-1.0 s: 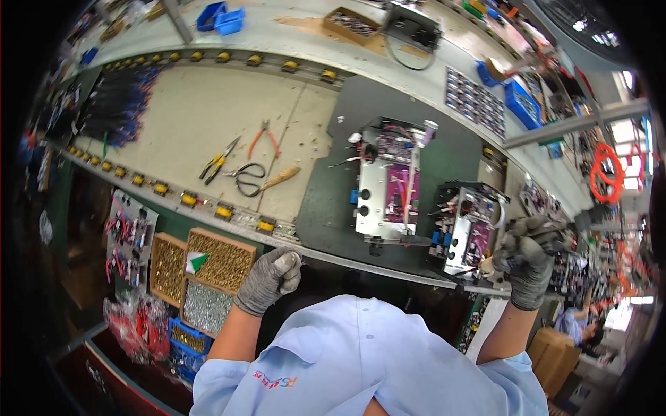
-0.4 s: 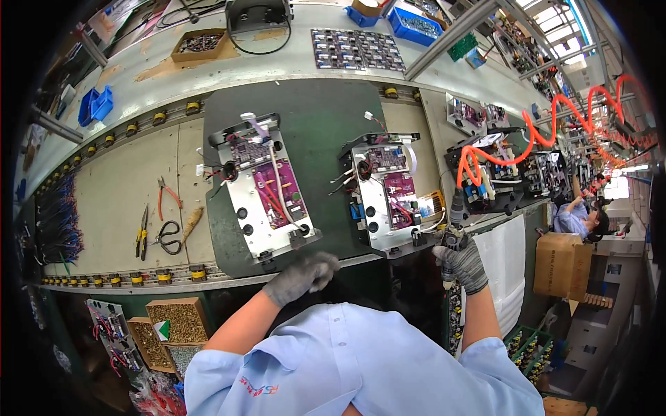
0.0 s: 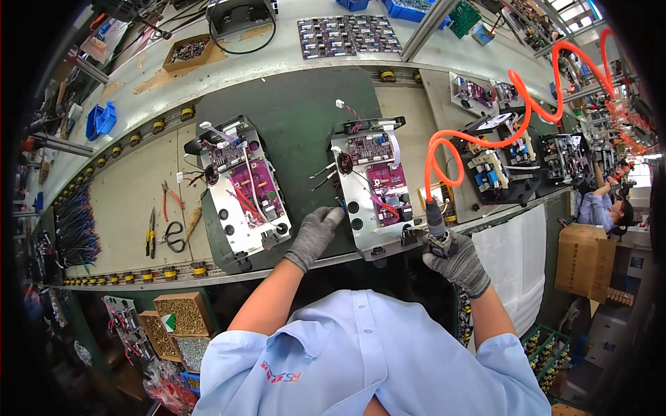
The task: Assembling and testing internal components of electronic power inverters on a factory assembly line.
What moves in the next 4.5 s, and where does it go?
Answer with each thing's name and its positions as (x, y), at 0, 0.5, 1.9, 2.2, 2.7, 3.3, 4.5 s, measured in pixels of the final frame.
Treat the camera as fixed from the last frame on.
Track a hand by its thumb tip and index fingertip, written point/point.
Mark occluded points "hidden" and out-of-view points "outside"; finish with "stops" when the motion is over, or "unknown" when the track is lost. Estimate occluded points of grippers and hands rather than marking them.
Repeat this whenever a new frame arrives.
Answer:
pneumatic screwdriver with orange coiled hose: (438, 233) (432, 239) (352, 223) (367, 219) (408, 213) (459, 199) (488, 229)
left hand: (340, 214)/(340, 219) (231, 323)/(234, 310) (201, 365)/(202, 361) (200, 362)/(204, 364) (200, 354)/(204, 350) (196, 347)/(203, 350) (319, 213)/(331, 231)
right hand: (426, 258)/(431, 244) (408, 268)/(403, 243) (321, 259)/(326, 214) (336, 257)/(341, 207) (375, 239)/(380, 193) (419, 223)/(426, 185) (485, 252)/(502, 188)

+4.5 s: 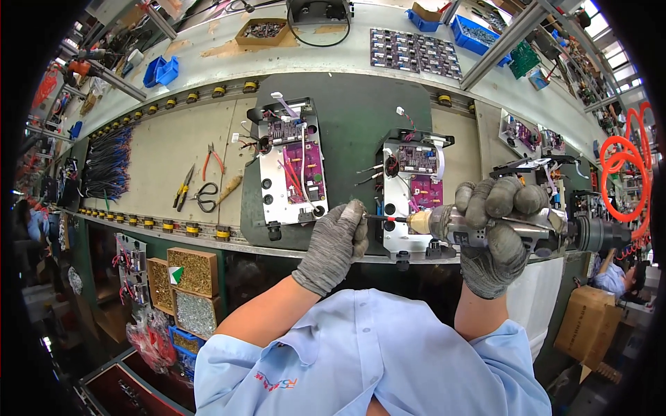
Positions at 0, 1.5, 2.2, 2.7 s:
pneumatic screwdriver with orange coiled hose: (510, 229) (482, 184) (478, 185) (471, 191)
left hand: (357, 200)/(364, 220) (402, 271)/(408, 272) (400, 273)/(405, 275) (374, 267)/(378, 265)
right hand: (505, 249)/(527, 195) (444, 173)/(453, 159) (436, 177)/(447, 162) (428, 187)/(442, 175)

